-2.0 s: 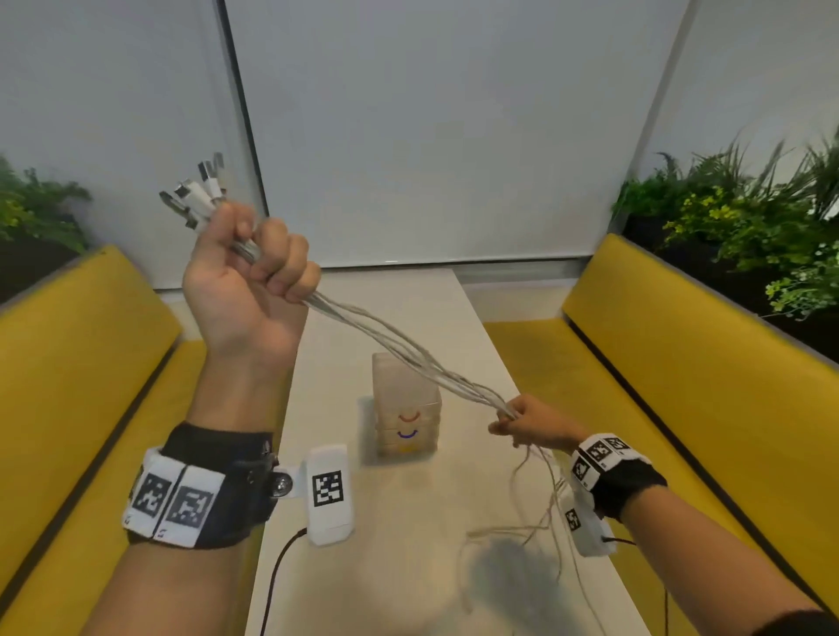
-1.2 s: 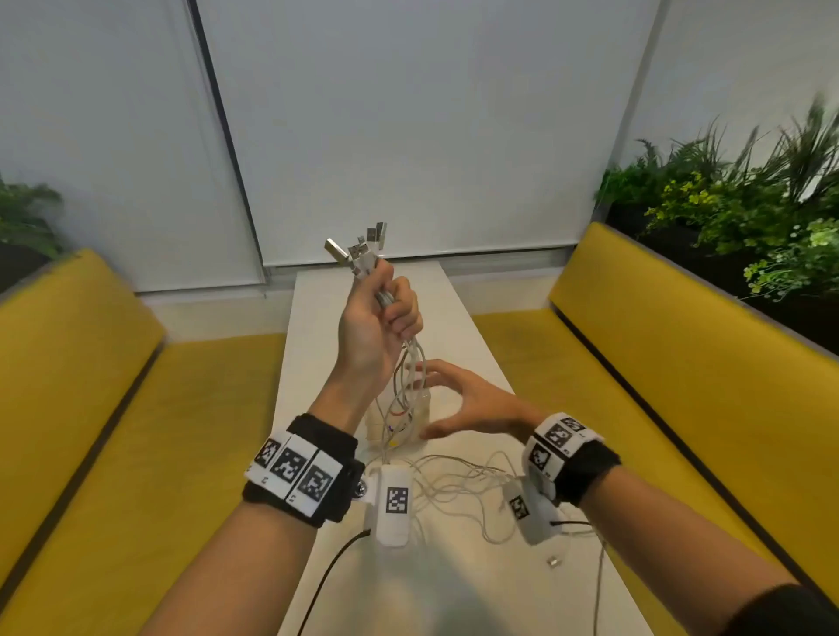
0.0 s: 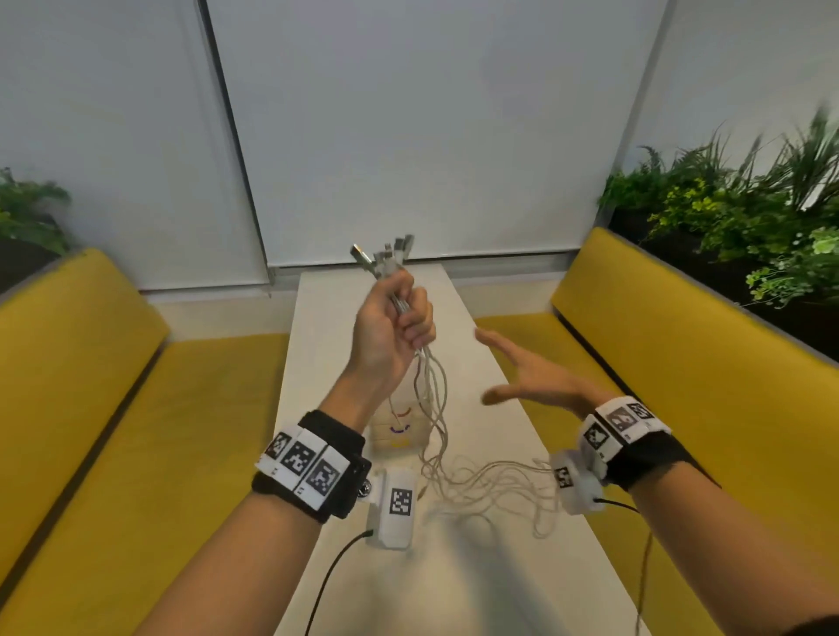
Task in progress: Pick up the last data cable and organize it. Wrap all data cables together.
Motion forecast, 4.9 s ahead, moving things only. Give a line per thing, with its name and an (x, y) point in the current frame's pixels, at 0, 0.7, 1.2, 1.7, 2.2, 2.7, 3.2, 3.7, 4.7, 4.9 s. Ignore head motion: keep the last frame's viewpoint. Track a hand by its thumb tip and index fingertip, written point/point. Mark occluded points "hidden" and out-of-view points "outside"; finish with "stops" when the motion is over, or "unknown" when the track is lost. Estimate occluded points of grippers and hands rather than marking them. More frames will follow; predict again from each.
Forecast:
bundle of white data cables: (431, 393) (446, 376) (447, 387) (432, 370) (428, 364) (417, 355) (416, 366) (405, 362) (437, 368) (434, 378)
left hand: (404, 276)/(401, 299) (449, 310)/(424, 327) (456, 421)/(452, 432) (442, 388)/(439, 360) (436, 367)/(432, 352) (422, 355)/(420, 395) (415, 339)/(434, 331) (396, 307)/(403, 347) (454, 370)/(416, 396) (461, 387)/(427, 413)
right hand: (479, 401)/(477, 331) (418, 388)/(448, 397) (451, 384)/(463, 375) (438, 354)/(458, 375) (444, 352)/(449, 370) (439, 356)/(444, 363) (418, 356)/(426, 388) (401, 381)/(425, 407) (439, 381)/(444, 385) (436, 369)/(435, 382)

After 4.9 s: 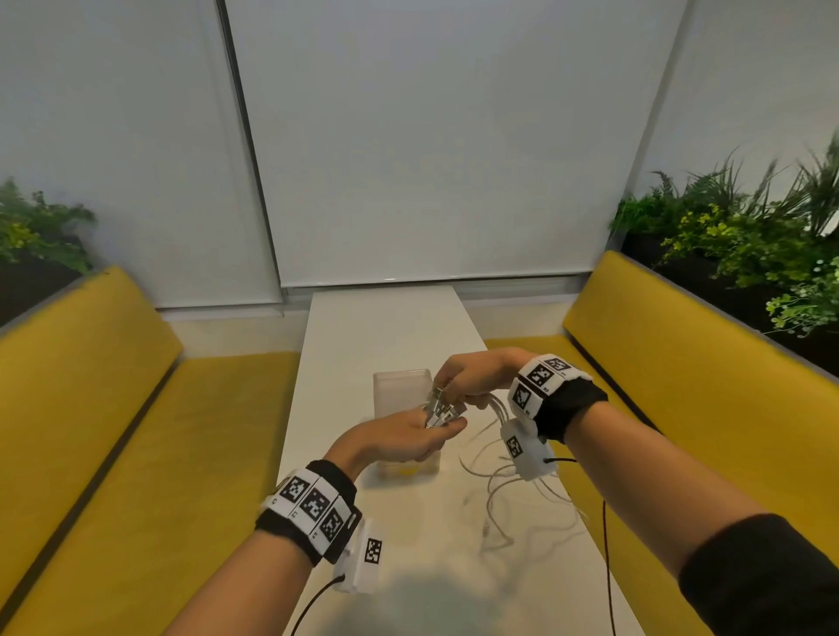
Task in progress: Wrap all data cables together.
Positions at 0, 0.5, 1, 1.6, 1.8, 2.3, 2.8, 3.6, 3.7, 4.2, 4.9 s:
bundle of white data cables: (446, 408) (438, 388) (421, 371) (396, 364) (402, 360) (431, 371) (448, 401) (409, 377) (404, 375) (404, 369) (399, 363)
left hand: (473, 419)/(439, 445) (452, 385)/(445, 422) (411, 341)/(432, 384) (407, 334)/(407, 345) (396, 311)/(396, 322) (445, 329)/(425, 366) (473, 425)/(436, 435) (412, 349)/(420, 395) (411, 344)/(421, 393) (405, 339)/(406, 347) (403, 315)/(396, 350)
right hand: (448, 398)/(447, 412) (439, 366)/(426, 368) (416, 350)/(415, 359) (398, 387)/(406, 384) (393, 429)/(419, 430) (397, 419)/(397, 418) (454, 395)/(455, 405) (414, 357)/(423, 374) (414, 353)/(418, 372) (421, 355)/(412, 395) (389, 428)/(420, 460)

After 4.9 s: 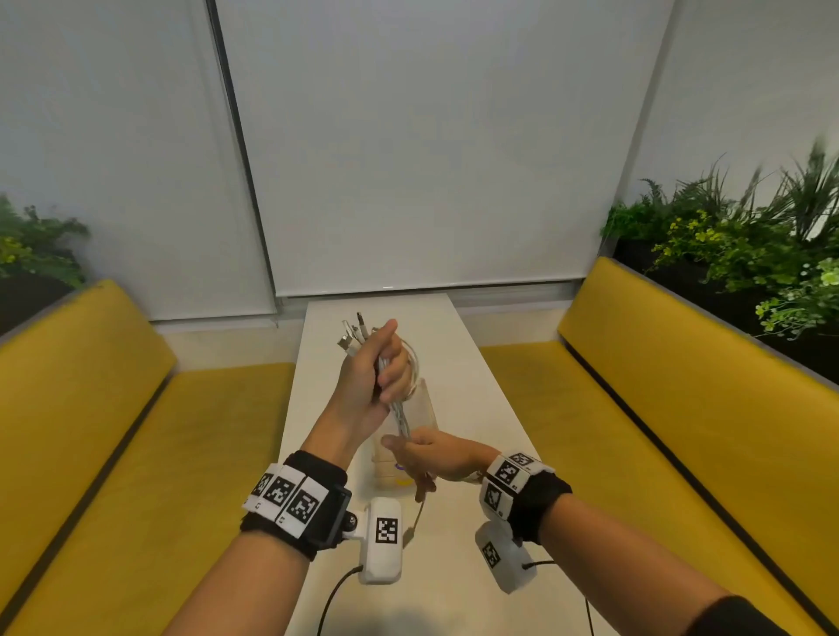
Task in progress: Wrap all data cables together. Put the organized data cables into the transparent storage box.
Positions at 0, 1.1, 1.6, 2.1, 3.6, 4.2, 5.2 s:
bundle of white data cables: (392, 374) (447, 441) (412, 415) (405, 383) (409, 362) (370, 390) (360, 426)
left hand: (395, 325)/(388, 361) (452, 457)/(456, 459) unknown
right hand: (384, 439)/(415, 470) (411, 393)/(422, 444) (409, 393)/(418, 412) (435, 360)/(428, 386) (437, 374)/(423, 388) (410, 397)/(388, 406) (398, 452)/(398, 452)

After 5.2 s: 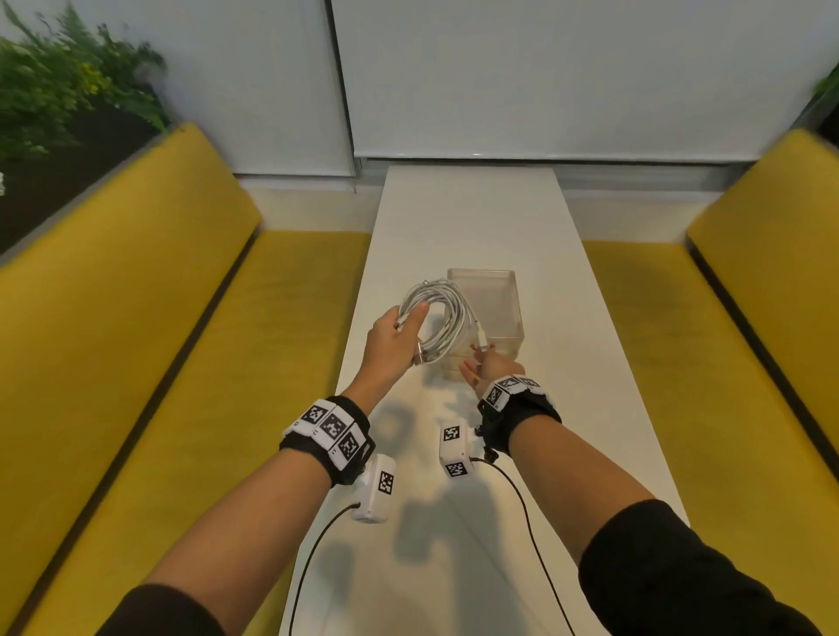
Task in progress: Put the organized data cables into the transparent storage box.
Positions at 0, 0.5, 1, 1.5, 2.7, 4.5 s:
bundle of white data cables: (437, 319) (447, 339) (491, 365) (502, 366) (508, 362) (493, 343)
transparent storage box drawer: (481, 338) (484, 355) (491, 364) (492, 367) (493, 364) hidden
left hand: (423, 305)/(421, 326) (428, 316)/(421, 342) (481, 353)/(482, 371) (480, 336)/(453, 337) (483, 378)/(490, 364) unknown
right hand: (473, 351)/(474, 351) (477, 366)/(478, 367) (489, 392)/(483, 391) (490, 398)/(489, 391) (492, 394)/(491, 387) unknown

